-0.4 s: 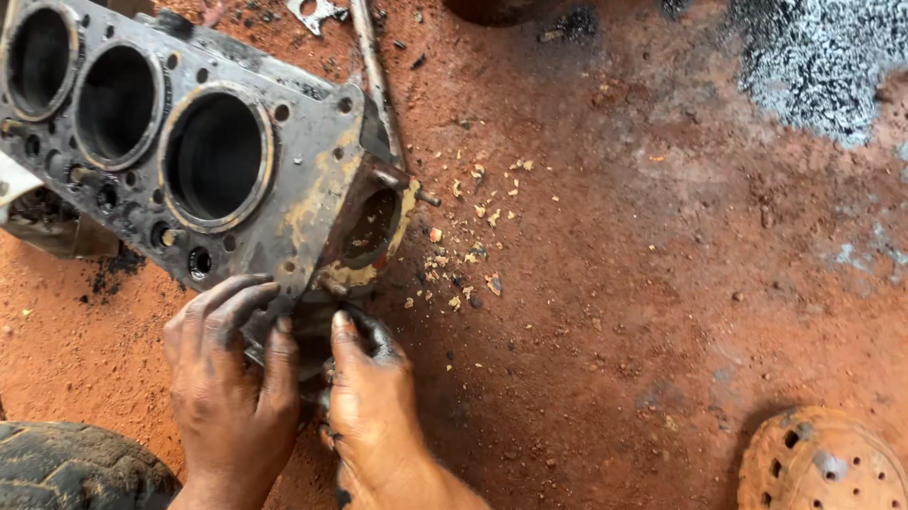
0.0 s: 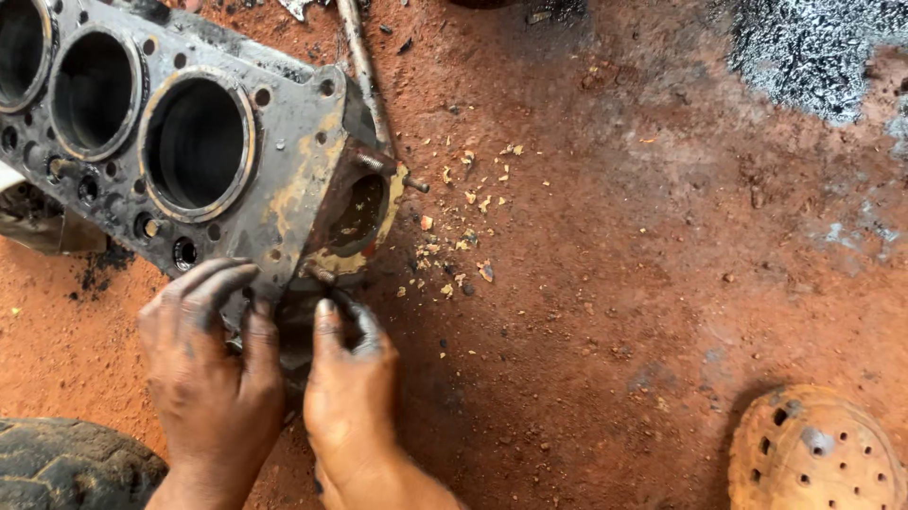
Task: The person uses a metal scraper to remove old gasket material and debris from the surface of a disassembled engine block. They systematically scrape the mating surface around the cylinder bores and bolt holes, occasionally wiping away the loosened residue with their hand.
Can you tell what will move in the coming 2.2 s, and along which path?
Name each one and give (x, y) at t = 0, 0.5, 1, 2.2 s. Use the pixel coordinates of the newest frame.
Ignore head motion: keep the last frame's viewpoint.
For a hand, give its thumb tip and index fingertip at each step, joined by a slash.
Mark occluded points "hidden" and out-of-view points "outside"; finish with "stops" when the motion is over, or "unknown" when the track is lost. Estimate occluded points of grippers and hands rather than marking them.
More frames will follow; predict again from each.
small metal scraper: (325, 290) (339, 312) (369, 293) (370, 279)
left hand: (261, 296)/(242, 271) (284, 197)/(272, 173) (294, 177)/(254, 143) (290, 161)/(261, 126)
right hand: (329, 306)/(329, 303) (341, 327)/(338, 320) (351, 306)/(355, 307) (359, 294)/(343, 300)

